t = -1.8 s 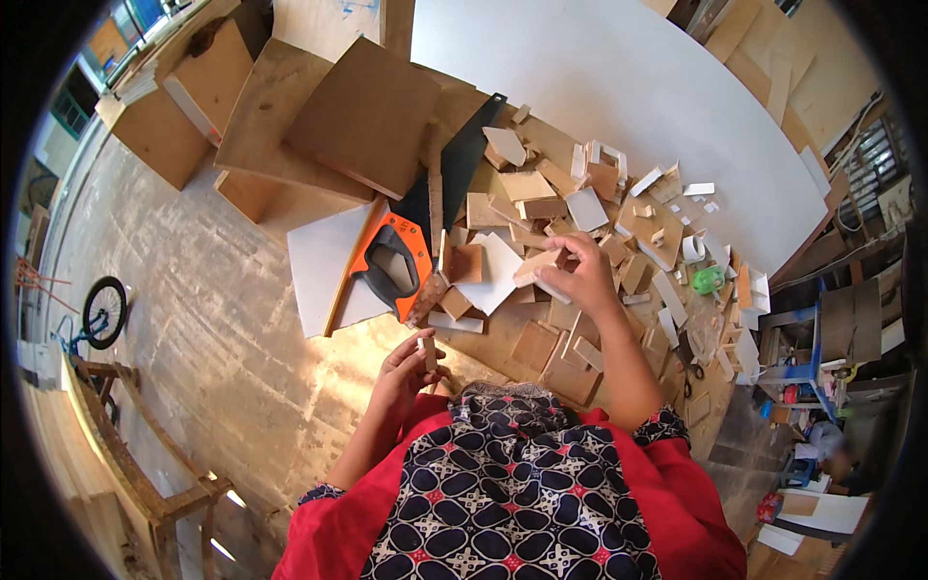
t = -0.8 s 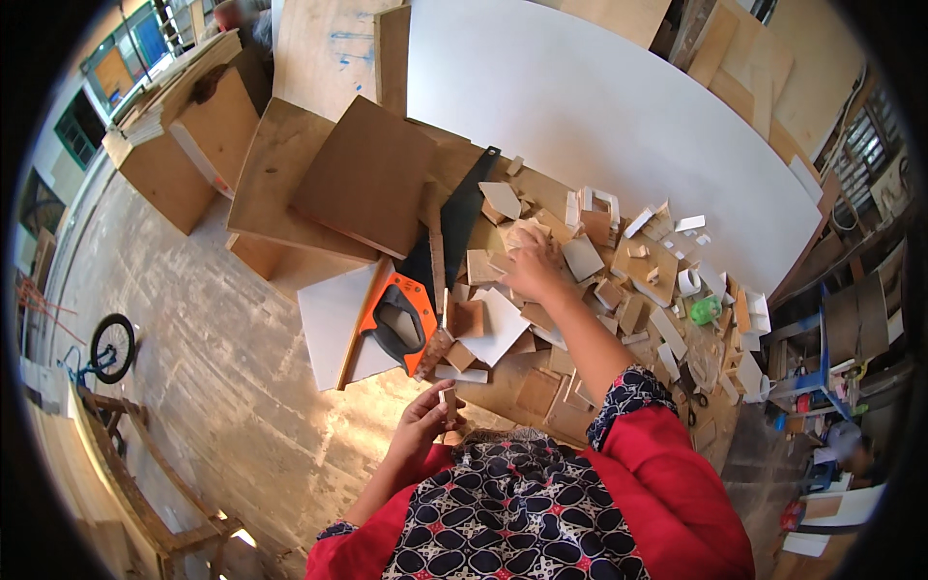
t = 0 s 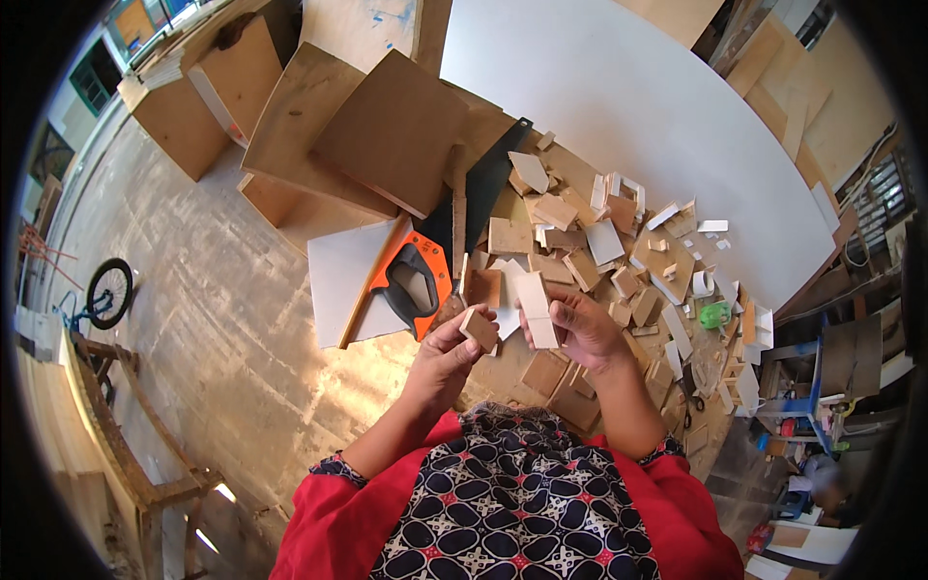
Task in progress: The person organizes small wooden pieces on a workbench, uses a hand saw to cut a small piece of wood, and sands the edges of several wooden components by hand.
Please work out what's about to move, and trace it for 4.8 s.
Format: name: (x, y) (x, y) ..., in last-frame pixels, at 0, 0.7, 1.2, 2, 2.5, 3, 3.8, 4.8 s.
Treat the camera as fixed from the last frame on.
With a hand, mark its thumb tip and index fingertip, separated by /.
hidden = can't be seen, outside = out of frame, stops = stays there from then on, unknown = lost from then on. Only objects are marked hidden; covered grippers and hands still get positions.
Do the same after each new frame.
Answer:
small short wooden block: (480, 331) (484, 342) (489, 349) (499, 355) (504, 354) (506, 366) (502, 358) (530, 367)
flat wooden strip with pencil line: (536, 310) (536, 337) (539, 345) (528, 351) (517, 357) (520, 376) (519, 375) (546, 372)
left hand: (474, 342)/(483, 306) (474, 354)/(487, 318) (477, 361)/(490, 324) (489, 368)/(500, 332) (502, 361)/(510, 340) (504, 359)/(513, 355) (499, 375)/(498, 335) (515, 381)/(521, 345)
right hand: (556, 301)/(523, 300) (558, 315)/(519, 332) (562, 320)/(522, 338) (530, 366)/(525, 336) (515, 381)/(521, 338) (531, 378)/(521, 341) (524, 374)/(509, 350) (538, 388)/(537, 352)

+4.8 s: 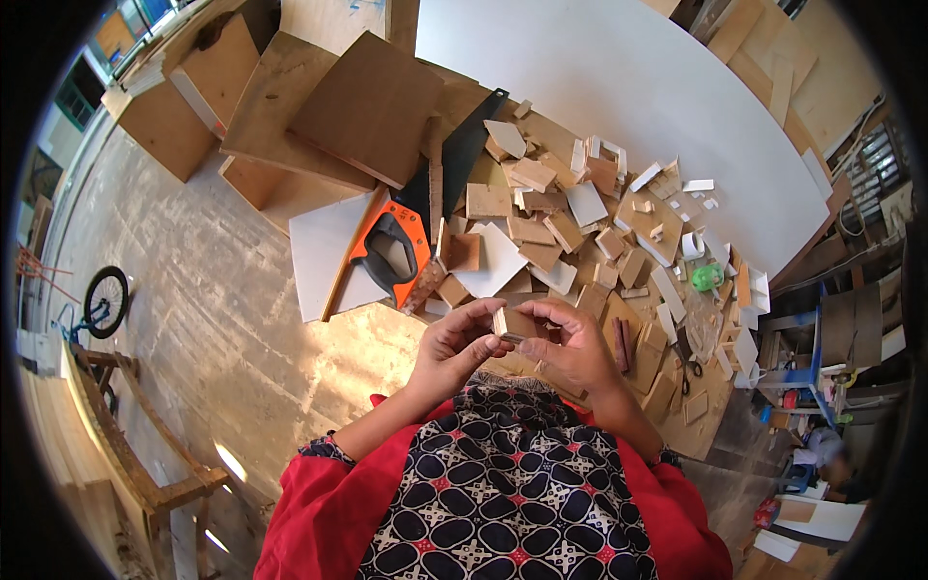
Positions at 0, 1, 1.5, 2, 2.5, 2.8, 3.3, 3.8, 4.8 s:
small short wooden block: (510, 325) (516, 320) (529, 323) (536, 345) (544, 357) (561, 376) (658, 443) (691, 472) (690, 467)
flat wooden strip with pencil line: (525, 326) (541, 315) (555, 316) (559, 342) (565, 365) (578, 386) (667, 447) (696, 473) (695, 468)
left hand: (495, 339)/(500, 303) (499, 322)/(511, 312) (518, 336)/(515, 313) (517, 354)/(528, 333) (524, 351)/(533, 342) (542, 375)/(550, 360) (648, 442)/(652, 422) (684, 479)/(693, 460) (682, 482)/(698, 458)
right hand: (521, 348)/(518, 310) (533, 340)/(549, 272) (549, 340)/(568, 273) (551, 359)/(571, 308) (561, 382)/(578, 345) (573, 399)/(586, 371) (655, 457)/(671, 433) (687, 485)/(697, 462) (683, 480)/(694, 454)

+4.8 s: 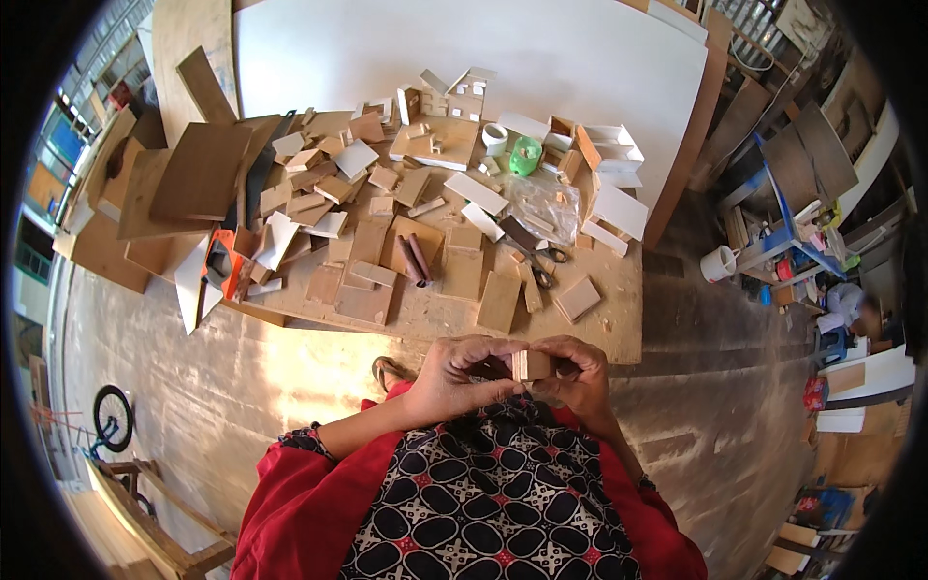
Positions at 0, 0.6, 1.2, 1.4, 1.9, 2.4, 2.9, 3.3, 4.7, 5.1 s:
small short wooden block: (526, 365) (515, 351) (514, 346) (502, 335) (446, 318) (390, 316) (345, 318) (262, 316) (228, 293) (263, 271)
flat wooden strip with pencil line: (538, 365) (525, 352) (533, 338) (517, 322) (456, 301) (398, 297) (350, 300) (261, 300) (226, 280) (264, 255)
hand saw with orange handle: (239, 225) (239, 225) (239, 225) (239, 225) (239, 225) (239, 225) (239, 225) (239, 225) (248, 192) (301, 196)
left hand: (515, 388)/(524, 349) (508, 365)/(514, 338) (507, 344)/(516, 341) (493, 334)/(506, 331) (436, 321)/(448, 314) (381, 320)/(391, 317) (336, 323)/(347, 321) (255, 324)/(262, 319) (225, 300)/(228, 297) (257, 278)/(261, 276)
right hand: (532, 387)/(536, 348) (533, 368)/(535, 338) (546, 357)/(550, 310) (560, 335)/(552, 326) (519, 328)/(516, 322) (467, 313)/(462, 306) (400, 294)/(393, 287) (261, 239)/(268, 237) (243, 244)/(241, 224) (306, 253)/(322, 251)

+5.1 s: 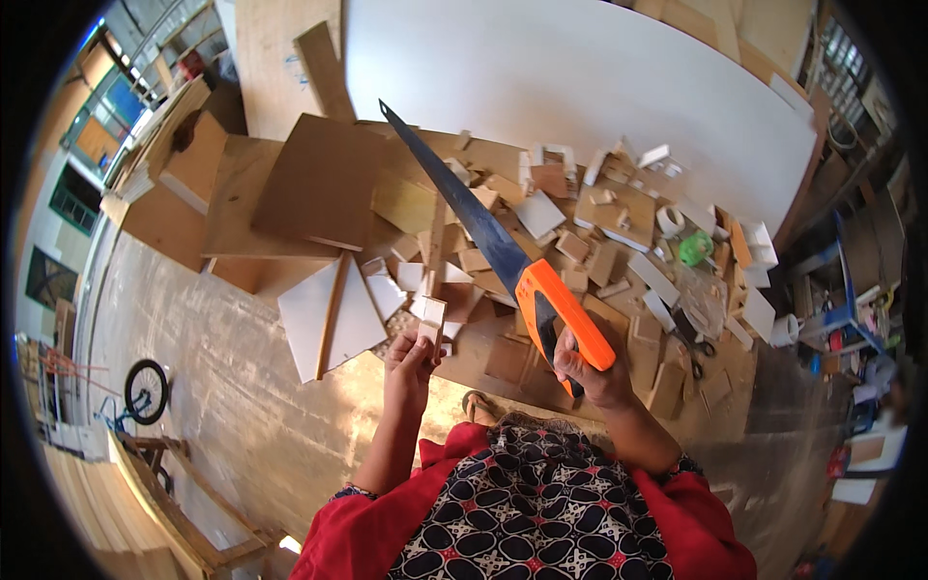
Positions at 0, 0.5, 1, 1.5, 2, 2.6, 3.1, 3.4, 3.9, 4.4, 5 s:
small short wooden block: (428, 332) (603, 422) hidden hidden hidden hidden hidden hidden hidden hidden hidden
flat wooden strip with pencil line: (431, 313) (619, 418) (709, 407) (716, 412) stops
hand saw with orange handle: (522, 273) (662, 413) (741, 479) (722, 473) (711, 465) (706, 465) (702, 463) (713, 451) (718, 440) stops
left hand: (420, 341)/(424, 338) (601, 425)/(597, 418) (713, 413)/(710, 407) (719, 405)/(721, 404) (713, 411)/(715, 405) stops
right hand: (553, 359)/(568, 356) (675, 483)/(686, 473) (717, 530)/(715, 532) (698, 520)/(697, 525) (687, 513)/(687, 516) (681, 512)/(683, 509) (677, 511)/(680, 502) (686, 496)/(690, 490) (696, 481)/(700, 475) (707, 484)/(702, 491) (700, 480)/(697, 488)

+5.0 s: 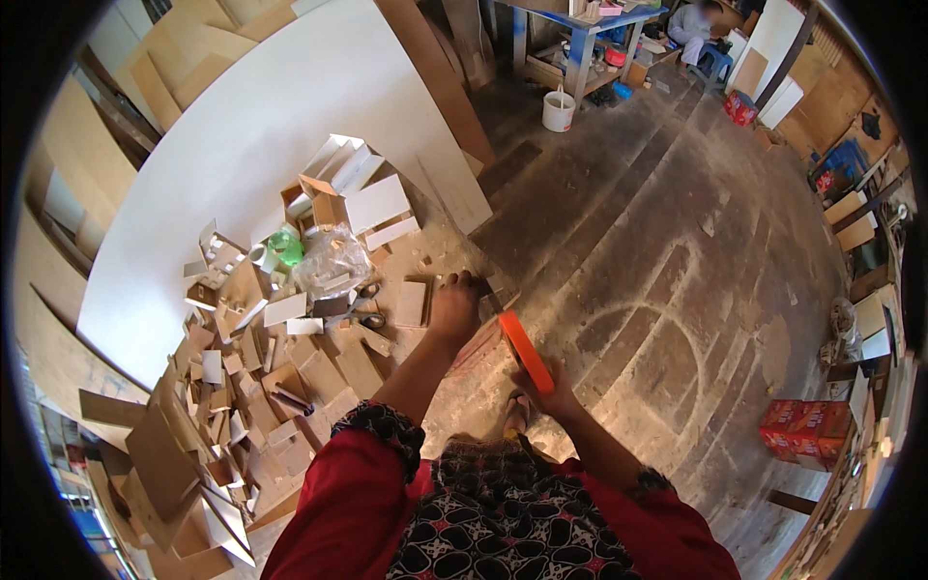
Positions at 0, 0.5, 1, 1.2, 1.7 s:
hand saw with orange handle: (503, 313) (494, 283) (495, 287) (495, 287) (481, 294)
left hand: (469, 303)/(477, 291) (471, 300)/(482, 289) (469, 302)/(457, 277) (487, 302)/(479, 291) (482, 294)/(476, 282)
right hand: (513, 375)/(523, 380) (507, 350)/(514, 358) (511, 342)/(516, 349) (511, 343)/(516, 348) (494, 355)/(506, 357)

